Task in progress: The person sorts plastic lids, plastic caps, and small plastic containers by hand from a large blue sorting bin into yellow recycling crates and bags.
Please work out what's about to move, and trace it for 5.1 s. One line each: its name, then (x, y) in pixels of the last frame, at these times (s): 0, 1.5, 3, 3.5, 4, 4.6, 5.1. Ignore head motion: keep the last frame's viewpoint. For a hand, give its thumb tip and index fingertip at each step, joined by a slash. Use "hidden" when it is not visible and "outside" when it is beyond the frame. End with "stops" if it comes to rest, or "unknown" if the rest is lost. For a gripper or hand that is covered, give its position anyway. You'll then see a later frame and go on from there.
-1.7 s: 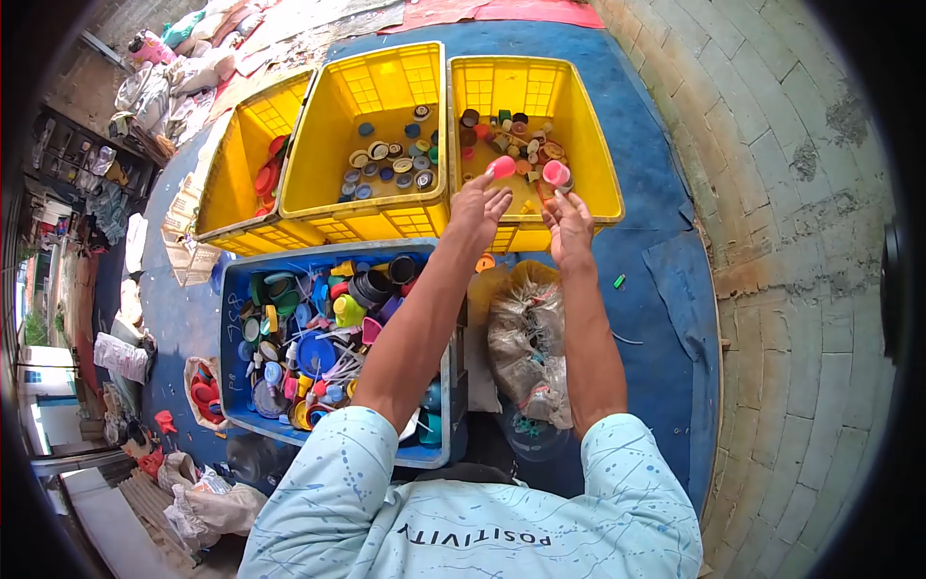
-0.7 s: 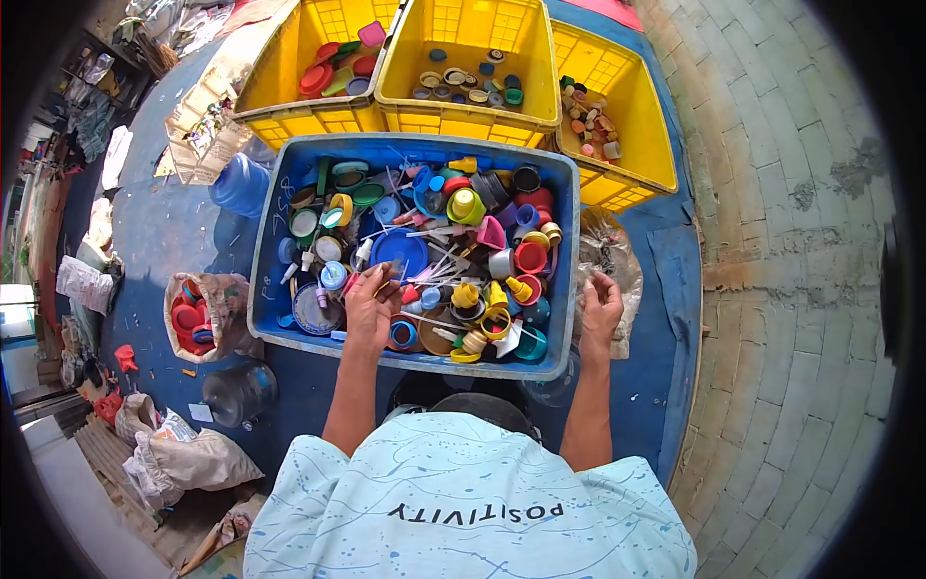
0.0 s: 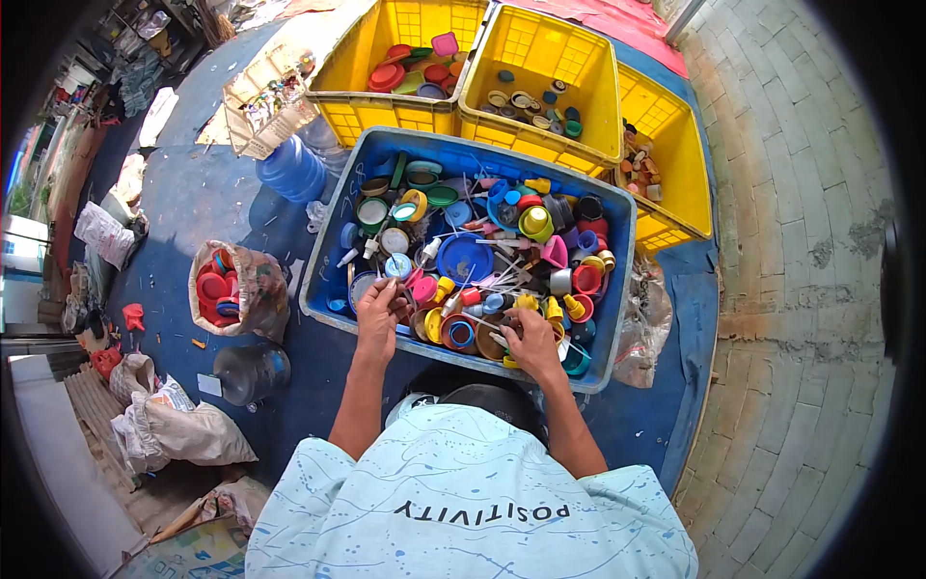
large round blue lid: (464, 259) (464, 259) (450, 253) (406, 268) (385, 281) (363, 296) (366, 279)
translucent lid with dark rim: hidden hidden hidden (475, 267) (475, 267) (506, 248) (532, 233)
left hand: (391, 281)/(395, 279) (474, 240)/(472, 240) (442, 245)/(433, 246) (392, 280)/(385, 280) (375, 300)/(367, 300) (355, 322)/(349, 321) (360, 304)/(352, 301)
right hand: (507, 329)/(511, 316) (522, 320)/(538, 310) (545, 288)/(551, 274) (498, 260)/(491, 250) (489, 265)/(470, 245) (489, 262)/(481, 250) (554, 249)/(558, 247)

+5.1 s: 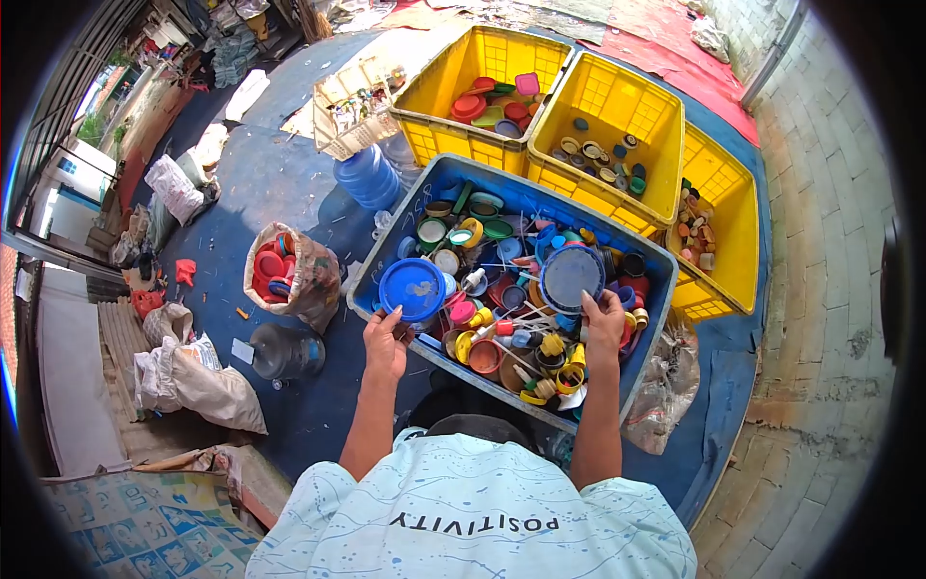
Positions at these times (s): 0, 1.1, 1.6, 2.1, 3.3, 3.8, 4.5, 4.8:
large round blue lid: (412, 289) (287, 269) (333, 161) (427, 117) (518, 95) stops
translucent lid with dark rim: (572, 278) (350, 256) (405, 169) (474, 161) (507, 129) stops
left hand: (400, 308)/(394, 304) (258, 272)/(261, 267) (308, 156)/(305, 156) (393, 85)/(395, 86) (417, 132)/(421, 140) (420, 260)/(421, 264) (512, 283)/(516, 272) (529, 286)/(534, 279)
right hand: (586, 295)/(591, 294) (306, 249)/(313, 250) (365, 146)/(370, 147) (419, 107)/(425, 112) (365, 176)/(379, 181) (330, 405)/(336, 411) (499, 416)/(508, 419) (507, 388)/(515, 385)

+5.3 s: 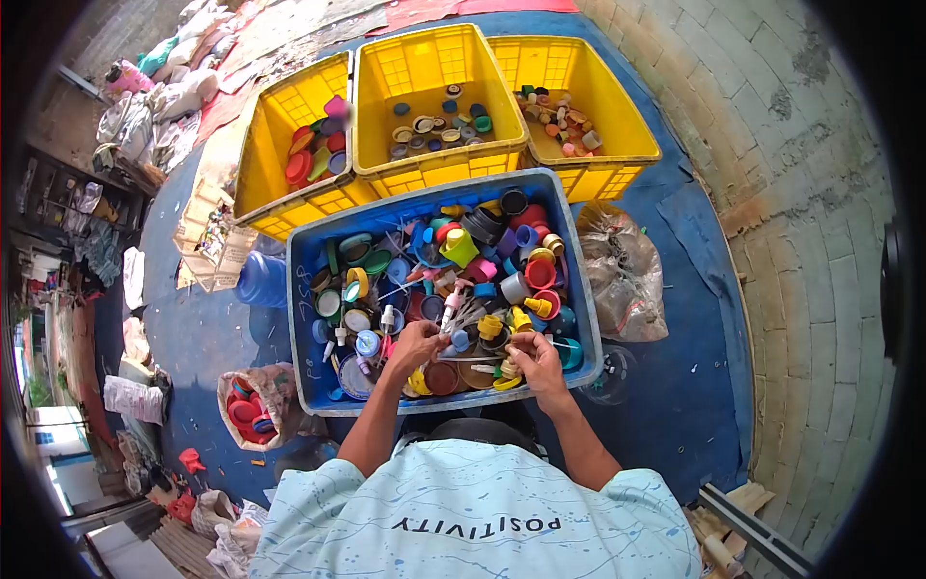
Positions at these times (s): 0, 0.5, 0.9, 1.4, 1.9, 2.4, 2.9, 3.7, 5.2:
pink and white pump dispenser: (453, 304) (379, 328) (369, 333) (379, 325) (394, 322) (399, 328) (376, 353) (233, 427) (178, 291)
dark grey pump dispenser: hidden hidden (457, 306) (495, 322) (495, 332) (473, 324) (450, 333) (241, 390) (196, 278)
left hand: (447, 337)/(443, 340) (396, 362)/(400, 362) (386, 361)/(391, 362) (395, 354)/(400, 353) (412, 350)/(417, 350) (419, 357)/(423, 357) (397, 377)/(403, 377) (249, 445)/(255, 446) (181, 298)/(184, 299)
right hand: (512, 349)/(512, 340) (466, 324)/(460, 319) (464, 320)/(463, 319) (498, 317)/(495, 316) (505, 319)/(494, 333) (475, 324)/(489, 329) (467, 340)/(464, 335) (254, 401)/(255, 394) (198, 272)/(203, 282)

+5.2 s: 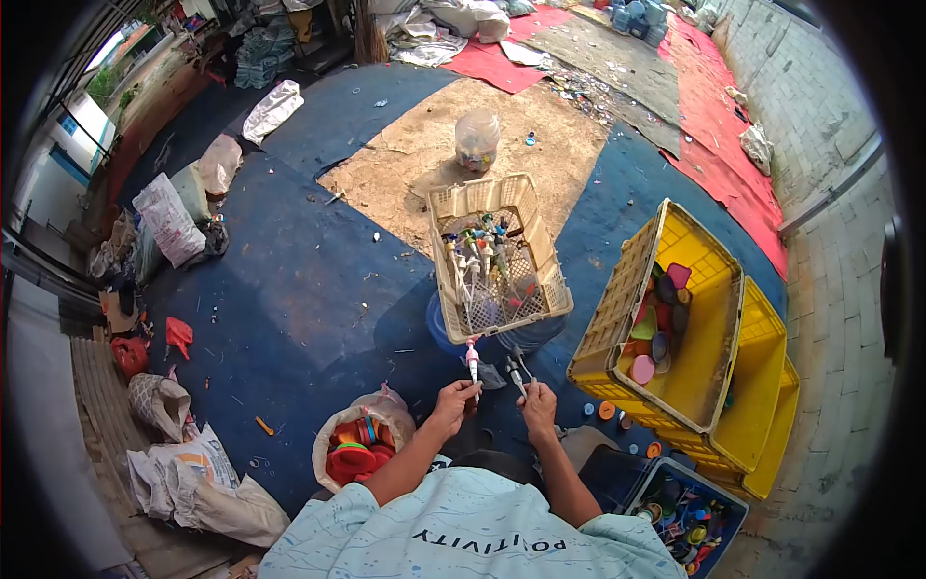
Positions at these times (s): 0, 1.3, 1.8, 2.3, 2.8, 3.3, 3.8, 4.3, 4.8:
round green lid: (668, 508) (668, 508) (668, 508) (668, 508) (668, 508) (672, 506) (657, 556) outside (573, 566)
left hand: (478, 380)/(477, 383) (539, 350)/(534, 360) (597, 532)/(586, 536) (649, 557)/(645, 552) (662, 535)/(670, 523) (667, 521)/(674, 515) (659, 565)/(657, 560) outside (567, 577)/(568, 571)
right hand: (534, 379)/(522, 388) (554, 409)/(562, 407) outside/(549, 577) outside outside outside (713, 573)/(714, 567) (640, 558)/(645, 550) (618, 531)/(623, 521)

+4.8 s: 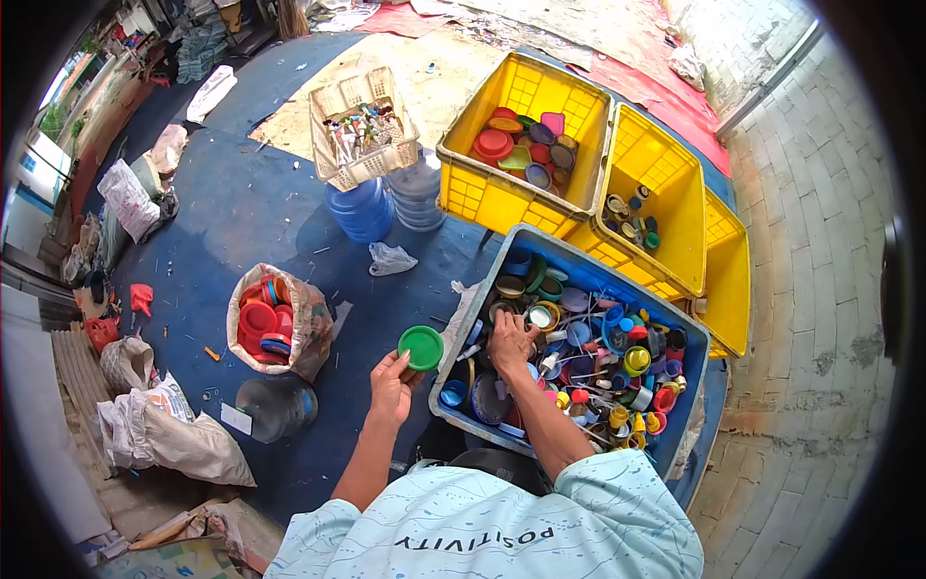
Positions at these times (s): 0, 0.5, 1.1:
round green lid: (421, 347) (445, 341) (477, 348)
green lid with white liner: (507, 317) (509, 321) (536, 390)
left hand: (405, 353)/(410, 348) (429, 345)/(433, 341) (461, 348)/(465, 346)
right hand: (499, 329)/(500, 314) (525, 336)/(529, 328) (556, 379)/(551, 380)

